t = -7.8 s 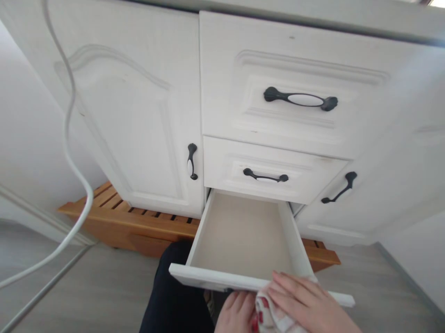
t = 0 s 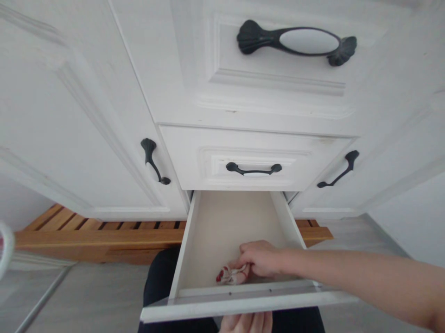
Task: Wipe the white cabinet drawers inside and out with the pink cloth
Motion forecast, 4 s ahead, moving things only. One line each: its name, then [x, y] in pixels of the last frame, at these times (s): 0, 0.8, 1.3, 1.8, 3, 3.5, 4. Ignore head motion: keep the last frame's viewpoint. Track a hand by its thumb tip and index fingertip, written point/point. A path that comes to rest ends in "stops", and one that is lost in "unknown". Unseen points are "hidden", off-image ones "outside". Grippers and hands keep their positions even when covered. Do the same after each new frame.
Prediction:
pink cloth with red pattern: [232, 275] [252, 204] [267, 268] [192, 279] hidden hidden hidden
right hand: [246, 269]/[236, 269] [251, 208]/[252, 207] [290, 275]/[278, 276] [195, 274]/[194, 274] unknown

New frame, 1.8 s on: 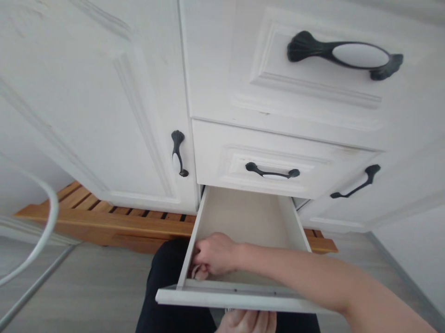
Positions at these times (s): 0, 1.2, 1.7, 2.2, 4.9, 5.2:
pink cloth with red pattern: [198, 270] hidden hidden hidden hidden [342, 295]
white drawer with black handle: [247, 266] [246, 266] [247, 266] [246, 264] [252, 261] [257, 250]
left hand: [268, 309]/[270, 311] [267, 316]/[273, 315] [268, 312]/[272, 312] [267, 312]/[271, 313] [267, 315]/[272, 310] [262, 293]/[271, 281]

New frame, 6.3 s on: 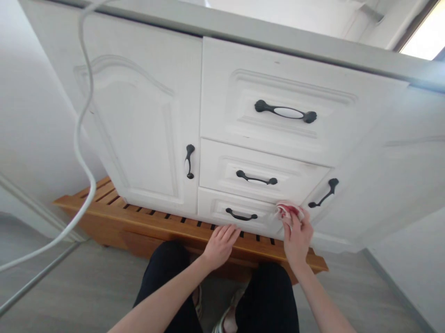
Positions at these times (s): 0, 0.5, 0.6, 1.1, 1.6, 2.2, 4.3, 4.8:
pink cloth with red pattern: [290, 213] [211, 198] [200, 196] [224, 210] [274, 231] [198, 198] [267, 224] hidden
left hand: [231, 245]/[240, 231] [207, 314]/[213, 307] [206, 305]/[211, 300] [209, 290]/[210, 290] stops
right hand: [286, 223]/[292, 213] [215, 207]/[215, 205] [204, 203]/[202, 200] [229, 217]/[220, 207] [288, 235]/[273, 230] [206, 205]/[197, 194] [276, 228]/[268, 222] unknown

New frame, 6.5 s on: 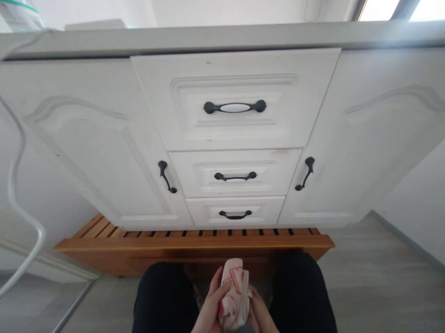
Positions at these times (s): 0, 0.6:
pink cloth with red pattern: [234, 292] [231, 304]
left hand: [229, 279]/[221, 267] [230, 281]/[235, 284]
right hand: [246, 280]/[234, 281] [238, 299]/[231, 290]

